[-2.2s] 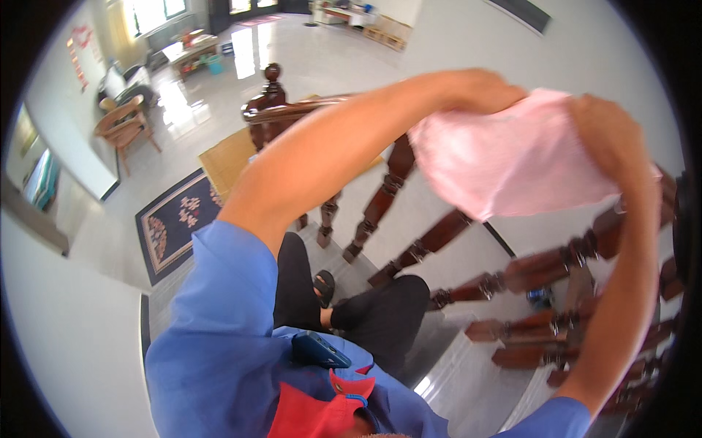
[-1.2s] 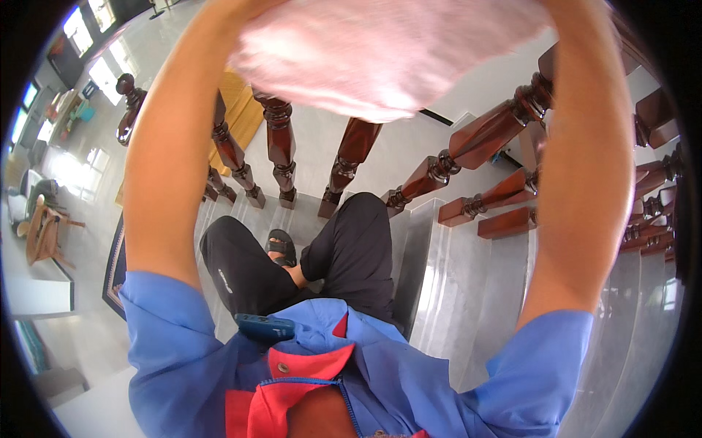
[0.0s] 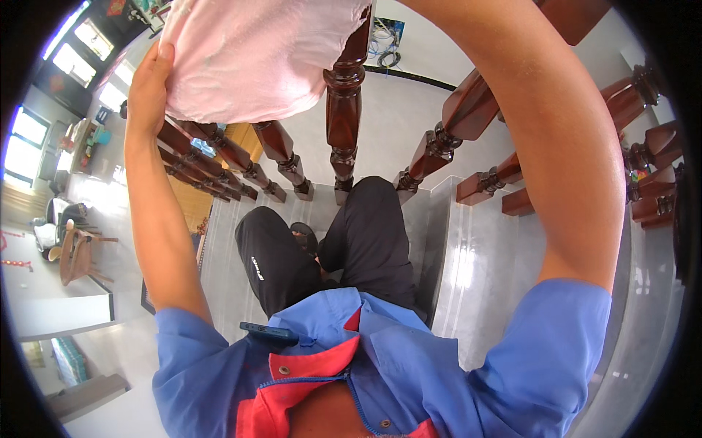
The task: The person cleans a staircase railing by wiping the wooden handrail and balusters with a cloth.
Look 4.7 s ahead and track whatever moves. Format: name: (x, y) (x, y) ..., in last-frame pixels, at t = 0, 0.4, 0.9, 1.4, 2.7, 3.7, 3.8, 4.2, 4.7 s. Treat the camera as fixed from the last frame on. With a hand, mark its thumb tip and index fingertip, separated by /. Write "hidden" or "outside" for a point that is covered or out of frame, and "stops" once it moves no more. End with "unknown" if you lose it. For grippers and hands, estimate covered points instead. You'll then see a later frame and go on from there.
pink cloth: (252, 60) (305, 76) (354, 209) (324, 92) (342, 168) (545, 31) (536, 45) (444, 144) (411, 192)
left hand: (172, 39)/(189, 29) (215, 115)/(217, 94) (286, 197)/(295, 183) (227, 82)/(222, 64) (320, 130)/(344, 128) outside (531, 6)/(511, 7) (436, 125)/(441, 107) (414, 184)/(403, 159)

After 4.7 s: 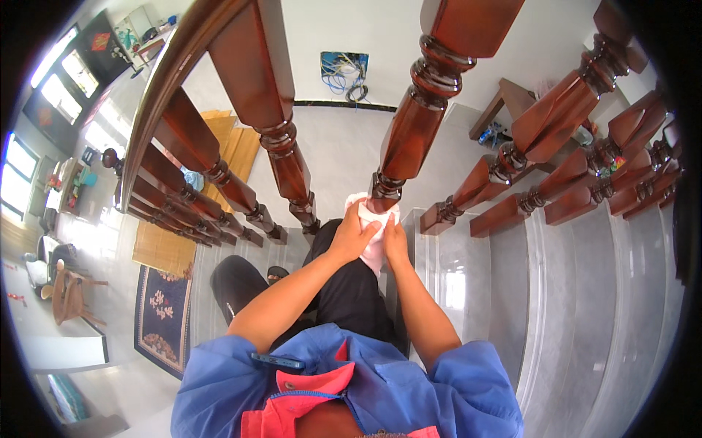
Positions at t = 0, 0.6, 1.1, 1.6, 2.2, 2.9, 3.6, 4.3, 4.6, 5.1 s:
pink cloth: (373, 228) (354, 221) (392, 62) outside (185, 136) (192, 121) outside (445, 62) (396, 161) (369, 233)
left hand: (374, 220)/(361, 196) (342, 204)/(313, 199) outside unknown
right hand: (389, 213)/(383, 213) (376, 233)/(386, 207) outside unknown

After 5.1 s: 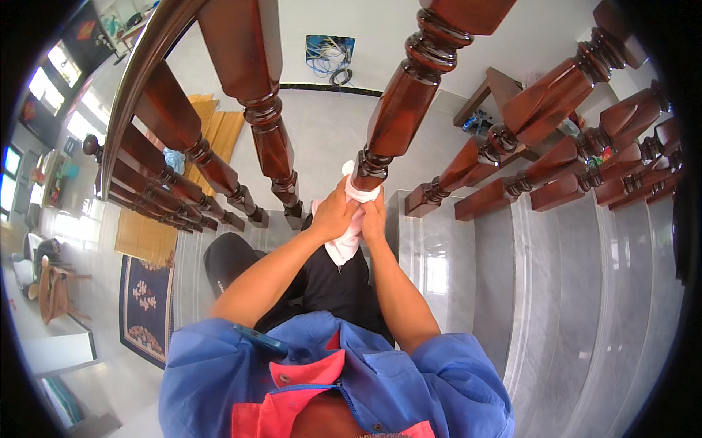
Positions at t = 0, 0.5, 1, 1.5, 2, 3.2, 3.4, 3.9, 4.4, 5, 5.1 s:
pink cloth: (351, 214) (328, 213) (247, 75) (274, 157) (287, 203) (146, 97) (174, 78) outside outside (257, 52) (275, 40)
left hand: (355, 196)/(347, 169) (316, 211)/(309, 194) (204, 53)/(213, 24) (258, 151)/(256, 127) (278, 199)/(270, 185) (86, 56)/(79, 70) (135, 30)/(137, 40) unknown
right hand: (364, 195)/(369, 171) (332, 216)/(352, 192) (238, 14)/outside (280, 148)/(294, 114) (295, 194)/(299, 167) unknown

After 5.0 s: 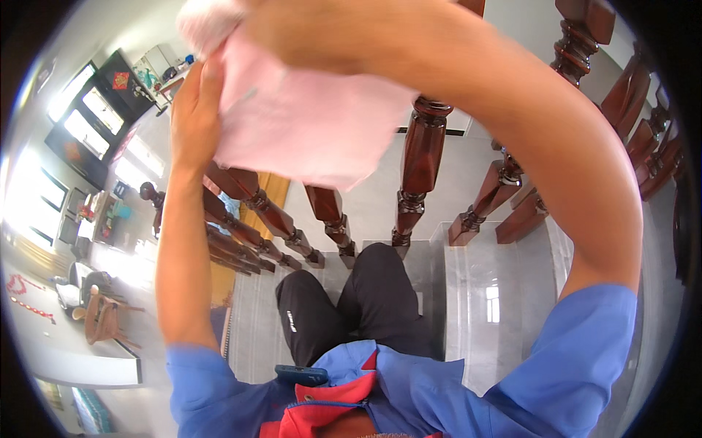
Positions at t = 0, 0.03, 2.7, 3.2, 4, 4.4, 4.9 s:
pink cloth: (302, 118) (314, 108) outside (282, 108) (207, 201) (273, 112) (331, 61)
left hand: (208, 58)/(224, 56) (222, 44)/(229, 44) outside (236, 67)/(247, 62) (176, 165)/(190, 162) (222, 61)/(246, 62) (261, 14)/(277, 14)
right hand: (288, 5)/outside outside unknown

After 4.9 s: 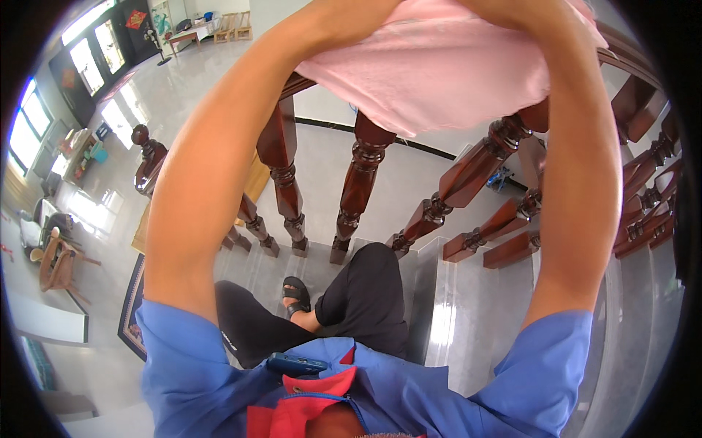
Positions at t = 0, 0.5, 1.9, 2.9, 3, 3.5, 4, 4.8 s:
pink cloth: (433, 68) (282, 116) (383, 146) (358, 209) (357, 210) (357, 223) (348, 237) (340, 241)
left hand: outside (244, 63)/(255, 62) (380, 168)/(368, 118) (336, 203)/(344, 190) (335, 206)/(344, 191) (338, 216)/(341, 202) (334, 230)/(336, 222) (334, 222)/(344, 223)
right hand: outside (268, 44)/(284, 41) (416, 126)/(384, 95) (362, 210)/(364, 172) (360, 212)/(359, 174) (362, 221)/(357, 186) (353, 231)/(357, 211) (334, 238)/(353, 227)

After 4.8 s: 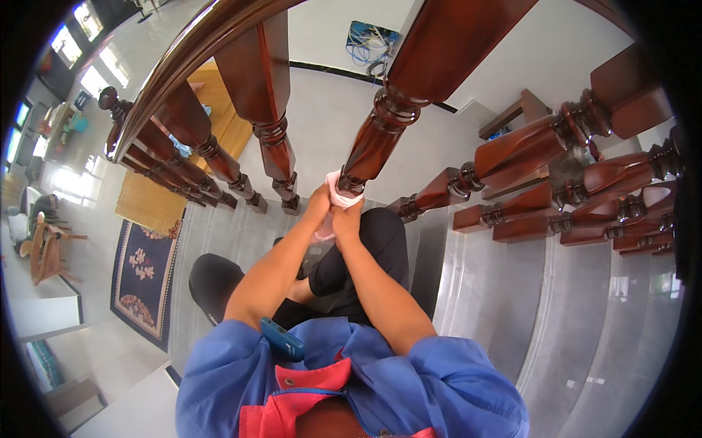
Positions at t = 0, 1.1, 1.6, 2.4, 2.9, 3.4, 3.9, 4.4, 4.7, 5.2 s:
pink cloth: (336, 199) (289, 193) (271, 129) (274, 156) (286, 190) (292, 192) (291, 199) (306, 206) (284, 211) (295, 211)
left hand: (328, 178)/(340, 178) (258, 201)/(263, 185) (247, 103)/(261, 87) (258, 137)/(265, 125) (269, 176)/(275, 166) (275, 183)/(276, 176) (273, 177)/(281, 178) (286, 201)/(287, 199) (283, 183)/(286, 182) (281, 188)/(290, 186)
right hand: (329, 197)/(350, 183) (305, 188)/(326, 163) (284, 107)/(286, 89) (281, 154)/(294, 126) (290, 175)/(289, 158) (311, 173)/(302, 167) (304, 202)/(302, 196) (316, 176)/(311, 176) (310, 197)/(306, 193) (305, 194)/(300, 190)

